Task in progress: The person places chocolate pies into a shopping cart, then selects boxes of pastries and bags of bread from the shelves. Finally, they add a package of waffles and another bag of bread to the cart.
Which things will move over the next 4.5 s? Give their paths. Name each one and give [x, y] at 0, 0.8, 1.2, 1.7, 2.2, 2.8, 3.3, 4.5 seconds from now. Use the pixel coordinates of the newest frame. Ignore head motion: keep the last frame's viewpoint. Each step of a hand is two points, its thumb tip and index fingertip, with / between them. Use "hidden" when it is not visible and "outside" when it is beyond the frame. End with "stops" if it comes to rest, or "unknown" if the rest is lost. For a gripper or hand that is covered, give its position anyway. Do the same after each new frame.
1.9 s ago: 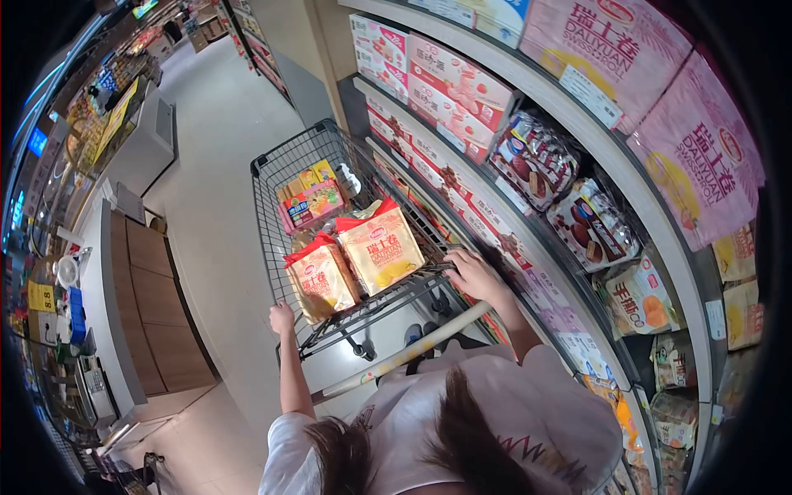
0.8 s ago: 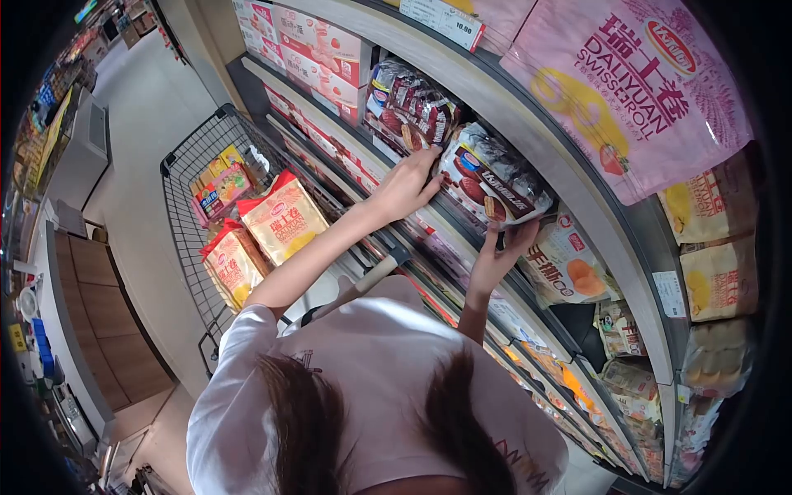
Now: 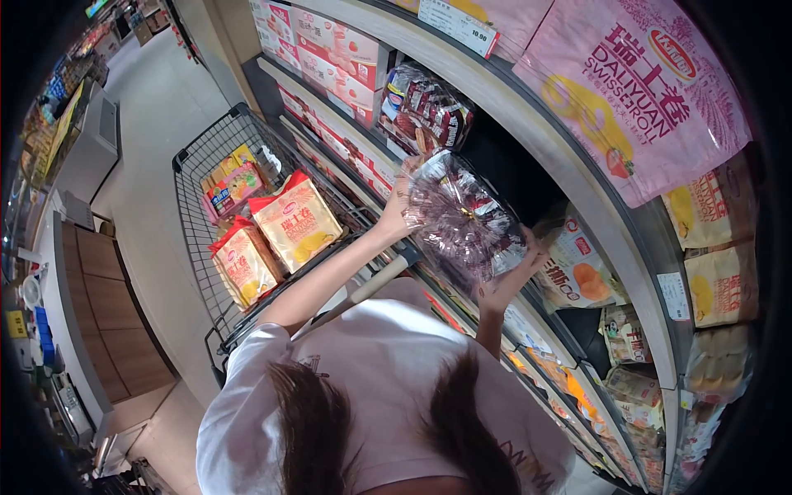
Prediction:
bag of chocolate pies: [467, 223] [305, 217] [294, 214] [292, 229] [289, 229] [308, 211] stops
bag of chocolate pies: [426, 111] [426, 111] [426, 111] [426, 111] [426, 111] [429, 108] [358, 168] [222, 268]
left hand: [438, 203]/[433, 163] [293, 234]/[286, 216] [282, 232]/[280, 231] [310, 259]/[295, 256] [327, 234]/[317, 229] [417, 153]/[386, 125] [334, 191]/[326, 169] [218, 290]/[210, 288]
right hand: [486, 246]/[526, 228] [322, 207]/[326, 183] [314, 213]/[319, 199] [304, 258]/[306, 237] [414, 175]/[447, 154] [422, 143]/[464, 126] [384, 206]/[403, 159] [262, 283]/[259, 275]

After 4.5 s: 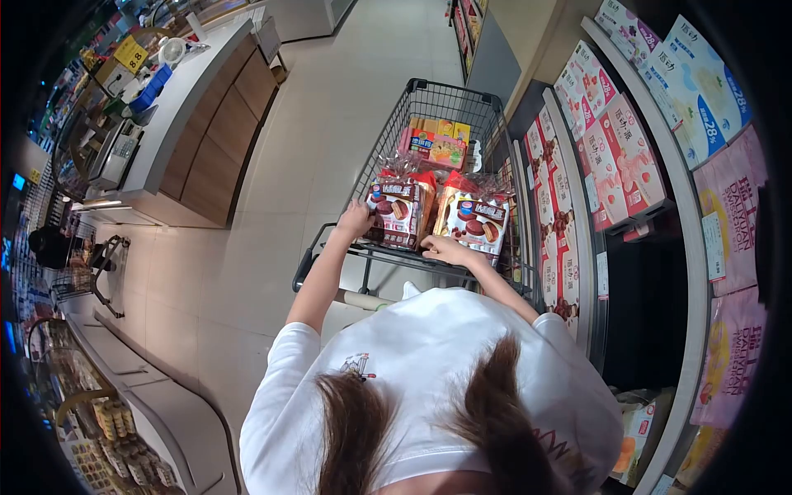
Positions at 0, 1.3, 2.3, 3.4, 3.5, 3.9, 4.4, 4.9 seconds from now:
wire shopping cart: [431, 192] [407, 106] [379, 77] [389, 27] [390, 25] [391, 15] [392, 6] outside
bag of chocolate pies: [396, 208] [387, 14] stops
left hand: [371, 218]/[364, 209] [338, 133]/[327, 113] [315, 73]/[310, 80] [342, 15]/[341, 18] [345, 12]/[343, 15] [348, 3]/[347, 6] outside outside
right hand: [424, 254]/[424, 245] [457, 130]/[458, 121] [424, 66]/[429, 68] [426, 11]/[430, 14] [426, 8]/[430, 11] outside/[428, 2] outside outside

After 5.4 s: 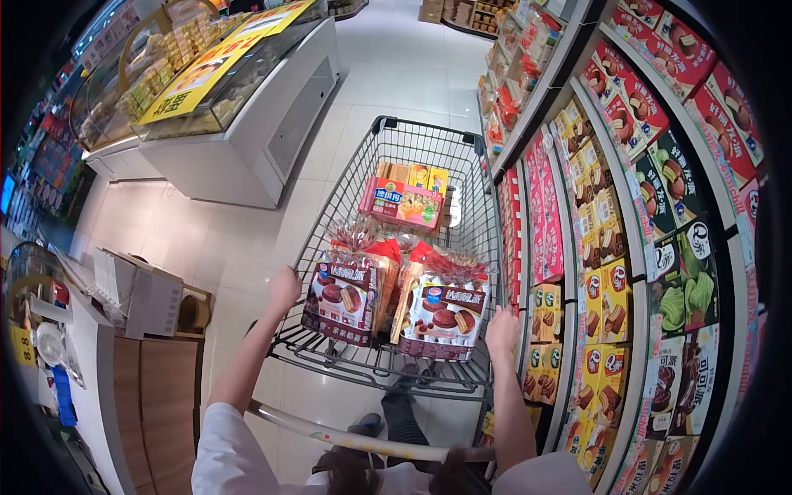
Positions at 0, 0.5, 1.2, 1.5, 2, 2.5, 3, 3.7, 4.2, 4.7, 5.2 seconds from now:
wire shopping cart: [406, 256] [427, 207] [442, 184] [441, 184] [440, 189] [430, 181] [408, 180] [400, 212] [420, 259] [445, 310] [473, 329]
left hand: [294, 276]/[291, 280] [325, 225]/[321, 232] [342, 183]/[338, 187] [348, 164]/[346, 168] [362, 148]/[358, 152] [360, 135]/[356, 137] [363, 128]/[359, 132] [384, 140]/[379, 143] [448, 187]/[447, 186] [496, 241]/[497, 240] [537, 282]/[536, 279]
right hand: [499, 307]/[504, 315] [517, 242]/[522, 251] [519, 249]/[522, 260] [506, 266]/[508, 276] [470, 294]/[465, 307] [415, 289]/[408, 299] [373, 284]/[363, 296] [311, 305]/[302, 310] [304, 306]/[292, 308] [315, 307]/[303, 308] [350, 305]/[338, 302]

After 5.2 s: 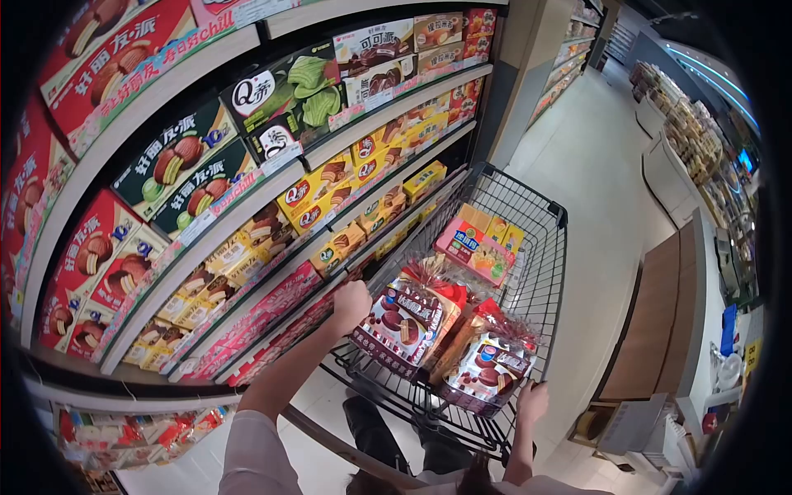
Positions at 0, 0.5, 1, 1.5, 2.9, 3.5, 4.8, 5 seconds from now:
wire shopping cart: [460, 306] [461, 267] [494, 235] [527, 193] [579, 132] [592, 122] [600, 107] [601, 106]
left hand: [366, 293]/[361, 296] [368, 246]/[361, 248] [405, 211]/[398, 213] [450, 172]/[443, 173] [538, 111]/[533, 111] [557, 105]/[554, 106] [575, 94]/[573, 95] [577, 93]/[574, 94]
right hand: [532, 382]/[537, 389] [527, 354]/[523, 369] [552, 312]/[548, 327] [578, 257]/[574, 271] [616, 172]/[615, 180] [623, 156]/[623, 163] [625, 135]/[625, 140] [626, 133]/[626, 137]

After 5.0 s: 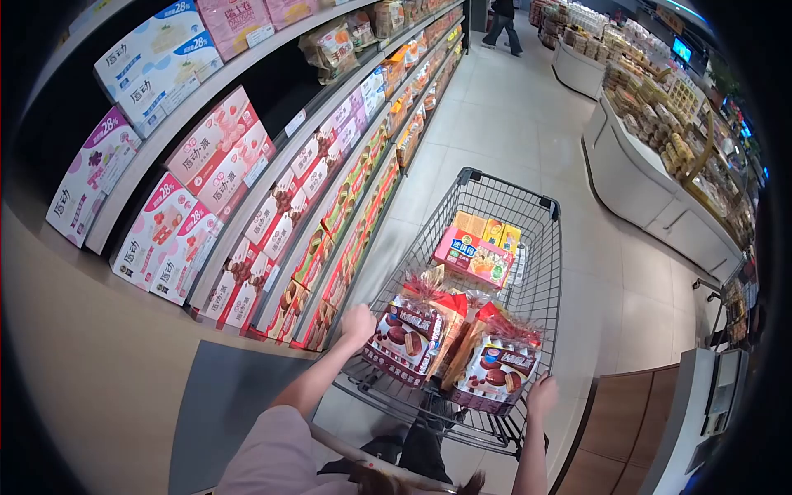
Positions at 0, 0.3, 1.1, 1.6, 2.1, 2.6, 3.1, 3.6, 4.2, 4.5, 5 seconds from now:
wire shopping cart: [465, 306] [483, 263] [498, 174] [500, 134] [500, 109] [499, 91] [493, 77] [489, 65] [490, 56] [493, 51] [496, 44]
left hand: [369, 315]/[366, 316] [392, 277]/[390, 279] [426, 181]/[422, 185] [439, 132]/[436, 136] [449, 104]/[445, 107] [452, 90]/[449, 93] [450, 80]/[448, 82] [450, 69]/[447, 71] [456, 59]/[453, 61] [462, 54]/[459, 56] [467, 46]/[464, 48]
right hand: [546, 372]/[544, 385] [564, 326]/[563, 339] [566, 213]/[567, 225] [558, 169]/[560, 181] [555, 137]/[558, 148] [550, 113]/[553, 122] [539, 95]/[543, 102] [529, 81]/[532, 84] [527, 67]/[529, 70] [527, 61]/[530, 65] [527, 52]/[529, 55]

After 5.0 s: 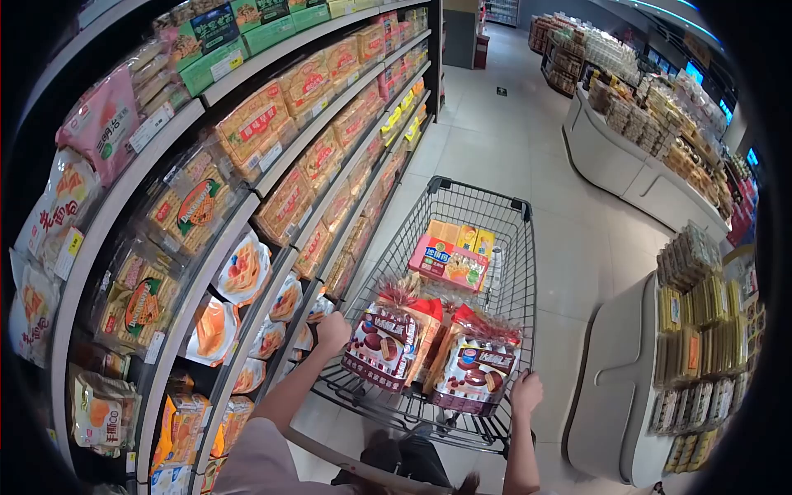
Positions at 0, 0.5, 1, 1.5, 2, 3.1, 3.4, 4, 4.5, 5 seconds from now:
wire shopping cart: [443, 314] [459, 237] [473, 176] [484, 134] [484, 112] [487, 82] [492, 83] [499, 92] [501, 97] [516, 98]
left hand: [345, 323]/[339, 325] [375, 247]/[371, 251] [402, 177]/[398, 181] [425, 136]/[420, 140] [433, 117]/[428, 120] [447, 86]/[444, 88] [458, 91]/[456, 94] [486, 111]/[486, 116] [511, 121]/[514, 127] [541, 127]/[549, 136]
right hand: [526, 371]/[527, 382] [538, 295]/[539, 306] [539, 220]/[541, 232] [544, 168]/[545, 177] [536, 136]/[539, 143] [530, 95]/[533, 101] [534, 94]/[539, 99] [536, 95]/[541, 97] [532, 93]/[536, 94] [529, 86]/[531, 87]

